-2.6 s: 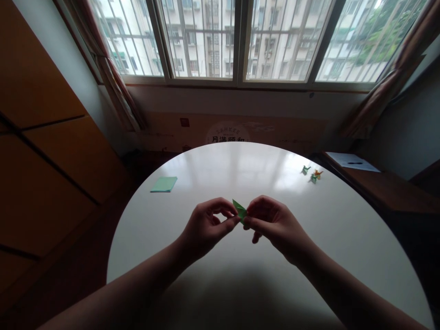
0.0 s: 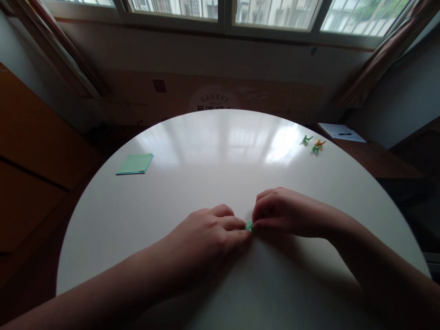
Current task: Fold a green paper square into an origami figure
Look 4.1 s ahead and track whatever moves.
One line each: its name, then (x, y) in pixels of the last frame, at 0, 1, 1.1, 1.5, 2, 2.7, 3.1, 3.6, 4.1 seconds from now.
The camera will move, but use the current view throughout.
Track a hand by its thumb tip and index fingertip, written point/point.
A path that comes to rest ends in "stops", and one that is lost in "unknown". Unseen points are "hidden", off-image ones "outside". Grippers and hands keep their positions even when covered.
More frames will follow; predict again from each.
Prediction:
folded green origami paper: (249, 226) (247, 225) (247, 224) (251, 226) (256, 237) stops
left hand: (239, 245)/(253, 246) (239, 244)/(251, 243) (239, 244)/(253, 240) (244, 252)/(254, 238) (258, 290)/(260, 265) (255, 271)/(258, 244) (251, 272)/(257, 246) (251, 267)/(257, 243) (254, 267)/(257, 242)
right hand: (256, 227)/(255, 230) (256, 225)/(257, 232) (258, 224)/(257, 230) (273, 220)/(273, 225) (265, 238)/(261, 240) (270, 241)/(262, 247) (273, 242)/(261, 243) (274, 239)/(264, 245) (275, 244)/(265, 247)

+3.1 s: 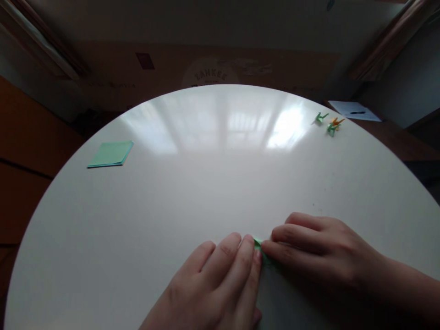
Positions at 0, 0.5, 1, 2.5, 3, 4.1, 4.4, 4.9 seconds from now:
left hand: (255, 298)/(262, 259) (255, 292)/(261, 256) (259, 293)/(262, 255) (260, 298)/(266, 262) (259, 299)/(263, 261) (256, 295)/(259, 260) (255, 287)/(260, 256) (258, 292)/(262, 259)
right hand: (285, 259)/(268, 257) (286, 255)/(272, 260) (288, 262)/(273, 262) (287, 262)/(270, 260) (285, 259)/(268, 256) (280, 250)/(263, 250) stops

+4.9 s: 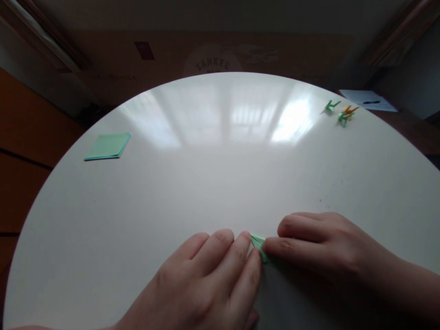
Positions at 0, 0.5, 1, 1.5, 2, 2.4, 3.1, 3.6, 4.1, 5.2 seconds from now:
folded green origami paper: (259, 246) (259, 243) (260, 244) (258, 242) (262, 247) (265, 250) (266, 250) (264, 235) (263, 237) (259, 187)
left hand: (255, 288)/(261, 254) (254, 281)/(257, 246) (258, 290)/(262, 252) (257, 287)/(260, 247) (256, 289)/(263, 253) (254, 289)/(263, 255) (254, 291)/(265, 256) (271, 321)/(262, 254) (269, 312)/(262, 289) (260, 160)/(247, 178)
right hand: (284, 247)/(268, 253) (284, 250)/(265, 249) (285, 249)/(264, 248) (285, 251)/(262, 247) (283, 248)/(266, 249) (279, 245)/(262, 245) (287, 248)/(276, 252) (289, 235)/(277, 234) (278, 235)/(258, 214) (269, 199)/(268, 192)

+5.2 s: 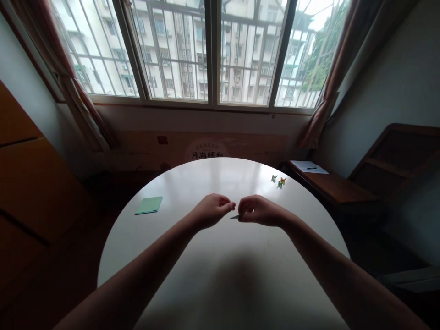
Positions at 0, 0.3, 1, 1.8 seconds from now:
left hand: (235, 206)/(232, 214) (233, 211)/(233, 217) (232, 216)/(235, 219) (227, 215)/(227, 218)
right hand: (240, 221)/(240, 219) (234, 213)/(234, 213) (236, 217)/(237, 220) (237, 215)/(236, 218)

